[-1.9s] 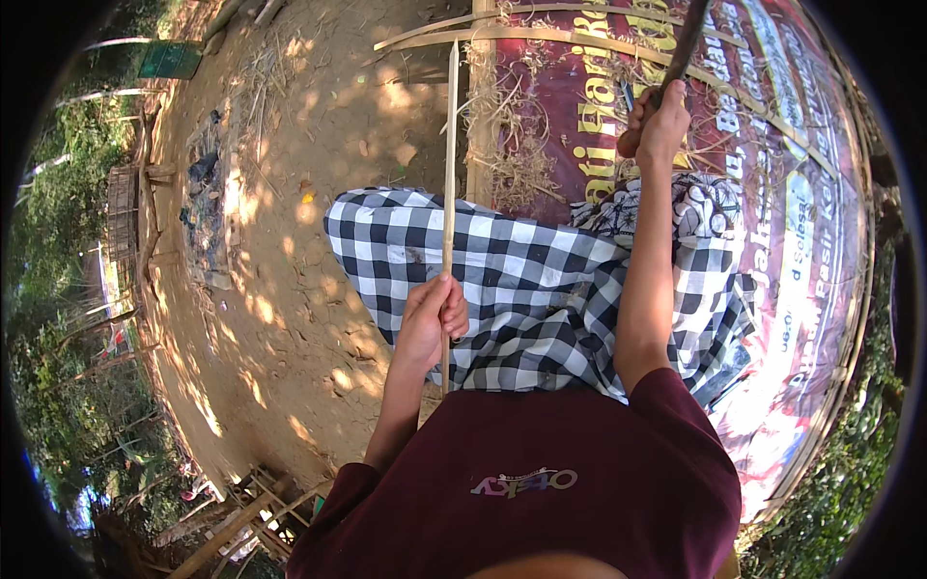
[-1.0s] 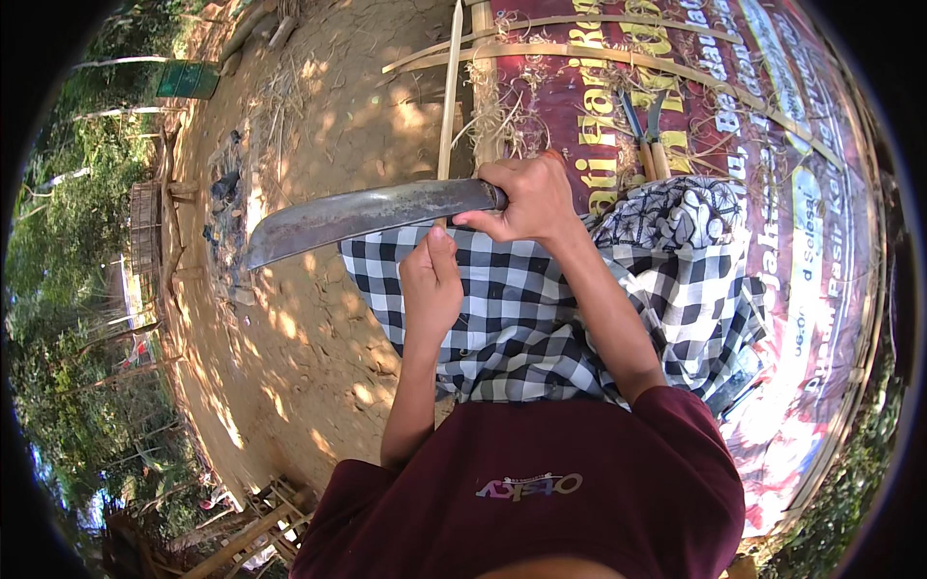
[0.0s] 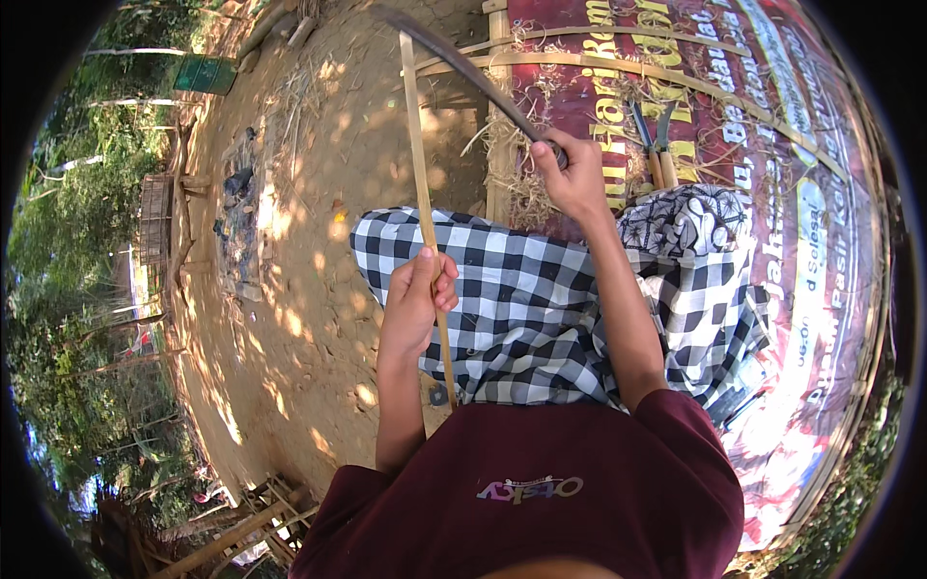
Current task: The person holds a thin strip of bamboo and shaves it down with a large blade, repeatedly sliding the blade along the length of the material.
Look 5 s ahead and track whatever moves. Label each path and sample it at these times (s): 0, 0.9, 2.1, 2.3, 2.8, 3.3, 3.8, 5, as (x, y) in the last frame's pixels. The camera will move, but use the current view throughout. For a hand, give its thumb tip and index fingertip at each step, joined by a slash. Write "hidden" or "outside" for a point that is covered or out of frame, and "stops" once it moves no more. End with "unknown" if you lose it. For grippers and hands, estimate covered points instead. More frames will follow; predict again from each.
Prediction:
large steel machete: (481, 83) (429, 219) (500, 82) (743, 42) (729, 214) (664, 261) (663, 262) (655, 261)
thin bamboo strip: (427, 232) (447, 241) (492, 246) (505, 282) (658, 281) (673, 302) (669, 304) (645, 315)
left hand: (425, 244)/(450, 267) (443, 249)/(454, 265) (491, 275)/(496, 300) (498, 309)/(502, 334) (649, 280)/(633, 306) (675, 300)/(671, 317) (663, 305)/(652, 327) (638, 320)/(630, 331)
right hand: (526, 146)/(540, 156) (488, 197)/(531, 171) (562, 116)/(589, 125) (737, 88)/(716, 118) (727, 283)/(735, 299) (676, 310)/(701, 319) (677, 312)/(700, 323) (666, 309)/(693, 328)

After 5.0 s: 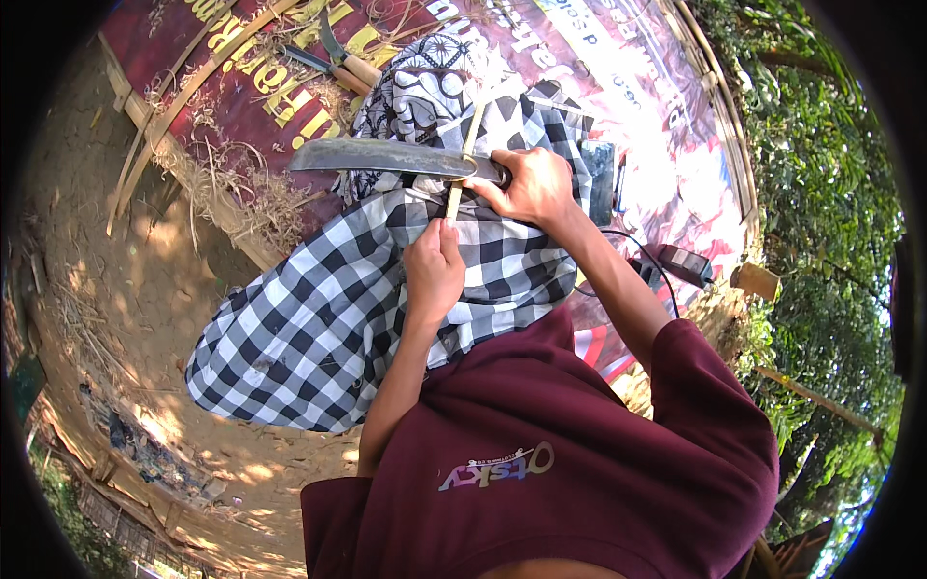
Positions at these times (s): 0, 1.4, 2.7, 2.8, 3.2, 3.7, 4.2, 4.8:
large steel machete: (414, 158) (421, 163) (457, 98) (447, 104) (424, 152) (419, 158) (416, 167) (421, 160)
thin bamboo strip: (452, 210) (465, 209) (428, 303) (426, 275) (455, 232) (464, 193) stops
left hand: (449, 221)/(453, 235) (462, 214)/(466, 232) (422, 336)/(425, 350) (424, 301)/(427, 318) (467, 194)/(476, 220) (459, 194)/(468, 217) (460, 209)/(464, 226) (463, 199)/(465, 213)
right hand: (464, 187)/(505, 174) (468, 190)/(497, 172) (492, 151)/(501, 153) (490, 168)/(502, 163) (468, 180)/(504, 171) (466, 184)/(494, 168) (464, 190)/(496, 176) (458, 183)/(498, 176)

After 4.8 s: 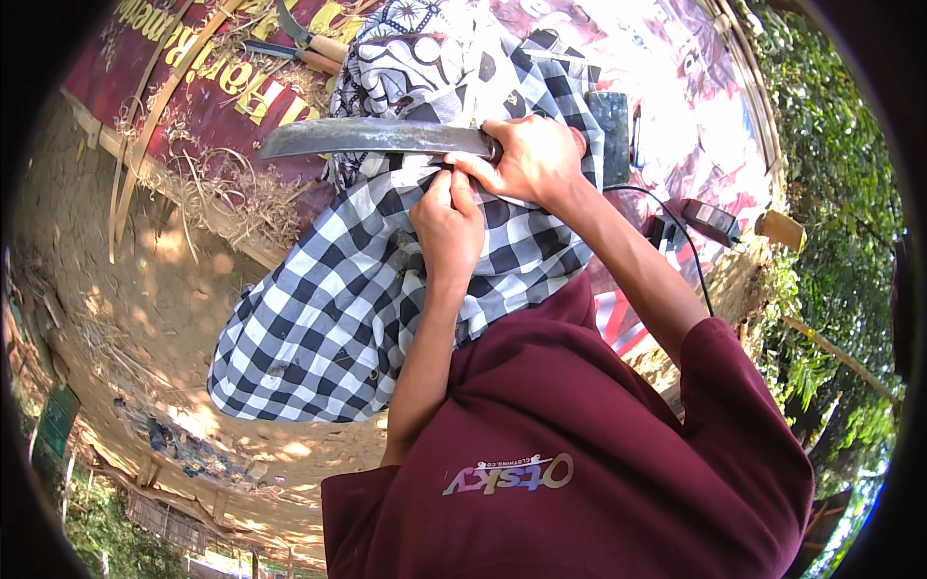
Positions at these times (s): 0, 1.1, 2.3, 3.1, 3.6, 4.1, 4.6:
large steel machete: (408, 136) (403, 129) (448, 45) (424, 173) (418, 166) (410, 135) (416, 78)
thin bamboo strip: (455, 165) (452, 167) (434, 267) (455, 193) (451, 186) (450, 228) (409, 287)
left hand: (460, 173)/(465, 186) (452, 172)/(462, 197) (434, 293)/(447, 309) (452, 186)/(466, 210) (451, 171)/(469, 192) (447, 238)/(460, 262) (407, 302)/(422, 326)
right hand: (452, 157)/(498, 142) (449, 153)/(498, 144) (497, 98)/(512, 111) (479, 190)/(521, 160) (464, 185)/(514, 162) (469, 161)/(511, 147) (491, 137)/(512, 139)

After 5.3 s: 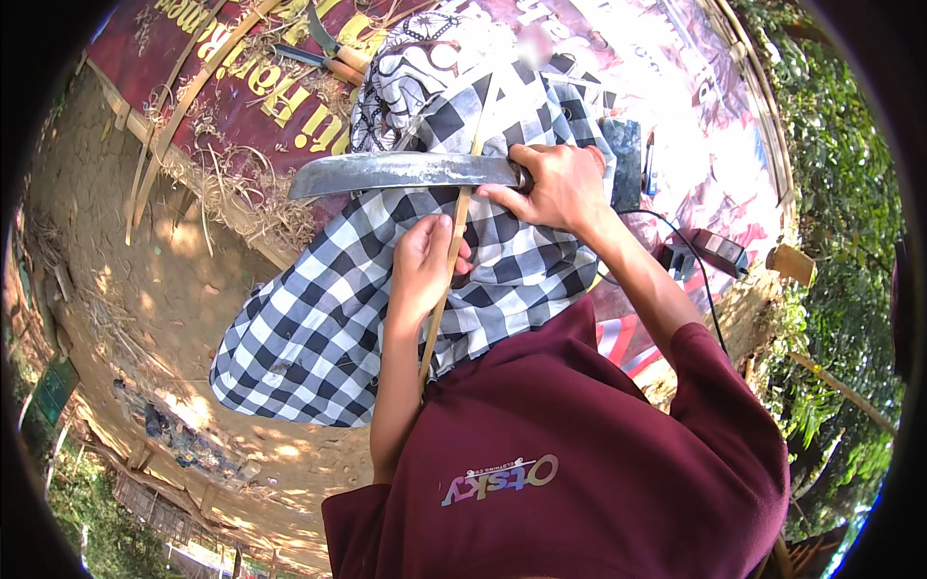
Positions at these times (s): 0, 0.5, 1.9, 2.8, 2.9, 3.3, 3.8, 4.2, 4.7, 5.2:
large steel machete: (432, 169) (424, 178) (420, 174) (434, 145) (436, 153) (428, 160) (427, 159) (439, 107) (434, 91) (429, 162)
thin bamboo strip: (459, 224) (469, 205) (450, 282) (465, 193) (466, 198) (469, 196) (464, 221) (447, 318) (450, 250) (469, 220)
left hand: (449, 210)/(466, 228) (472, 198)/(478, 218) (452, 303)/(454, 321) (466, 205)/(467, 225) (469, 204)/(469, 220) (475, 200)/(473, 215) (467, 230)/(468, 250) (449, 349)/(450, 364) (453, 267)/(448, 284) (466, 192)/(493, 209)
right hand: (482, 191)/(525, 168) (471, 196)/(517, 174) (477, 177)/(517, 159) (495, 172)/(532, 162) (491, 179)/(534, 165) (477, 185)/(525, 170) (479, 186)/(516, 166) (488, 143)/(526, 143) (509, 152)/(529, 155) (480, 187)/(529, 171)

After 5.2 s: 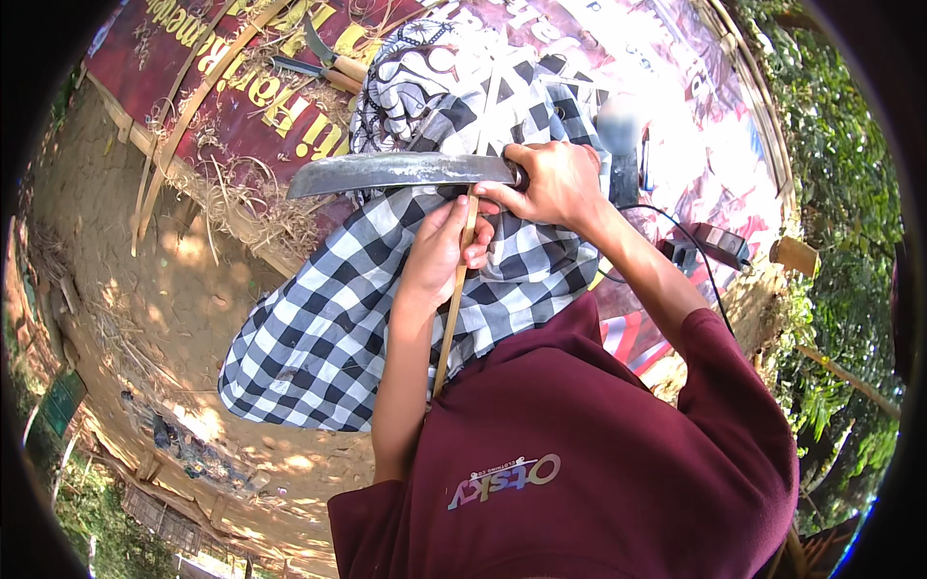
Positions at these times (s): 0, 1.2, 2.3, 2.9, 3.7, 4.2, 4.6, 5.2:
large steel machete: (429, 169) (426, 172) (431, 165) (433, 181) (439, 113) (464, 94) (424, 180) (427, 178)
thin bamboo strip: (469, 224) (467, 257) (469, 228) (476, 208) (453, 351) (429, 265) (472, 216) (476, 214)
left hand: (466, 197)/(493, 213) (467, 267)/(479, 267) (462, 234)/(479, 255) (470, 206)/(486, 231) (442, 375)/(444, 391) (420, 275)/(435, 300) (461, 210)/(476, 245) (476, 218)/(485, 236)
right hand: (479, 192)/(526, 174) (475, 195)/(512, 171) (501, 192)/(529, 168) (477, 198)/(520, 176) (495, 149)/(527, 147) (513, 157)/(535, 164) (493, 199)/(523, 175) (475, 202)/(517, 180)

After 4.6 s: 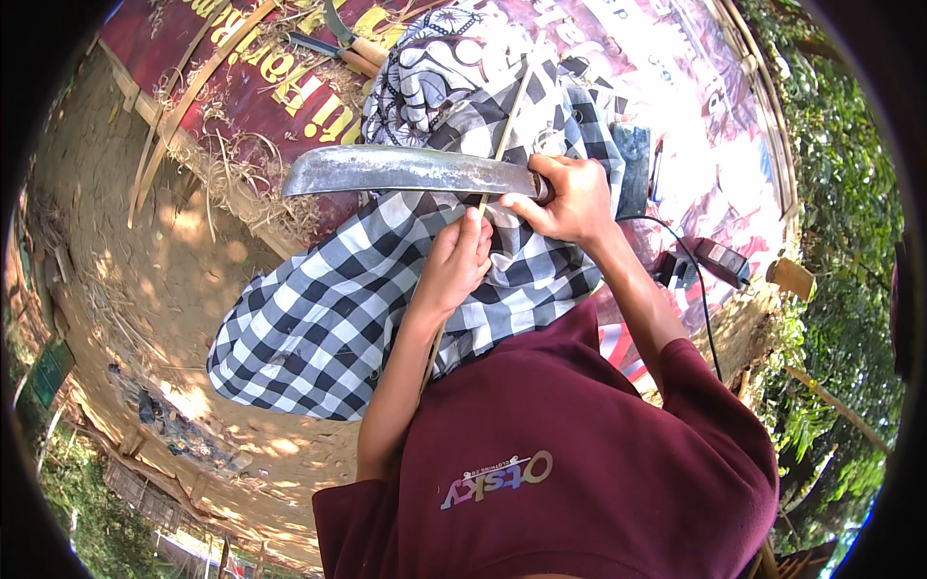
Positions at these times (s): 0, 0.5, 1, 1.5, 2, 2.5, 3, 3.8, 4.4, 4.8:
large steel machete: (435, 171) (437, 169) (431, 193) (486, 81) (547, 64) (450, 163) (443, 156) (440, 182) (472, 94) (489, 83)
thin bamboo strip: (481, 211) (483, 210) (464, 252) (443, 365) (444, 264) (482, 213) (473, 236) (485, 212) (471, 340) (433, 291)
left hand: (470, 205)/(482, 241) (483, 214)/(491, 232) (466, 260)/(468, 279) (436, 390)/(438, 393) (440, 284)/(452, 308) (487, 224)/(488, 253) (478, 244)/(473, 273) (486, 221)/(489, 239) (459, 357)/(464, 372) (435, 313)/(442, 333)
right hand: (503, 196)/(536, 175) (484, 198)/(528, 179) (476, 215)/(524, 190) (526, 127)/(553, 141) (554, 137)/(555, 157) (501, 191)/(537, 174) (494, 186)/(536, 178) (492, 197)/(531, 179) (503, 150)/(539, 156) (525, 144)/(540, 155)

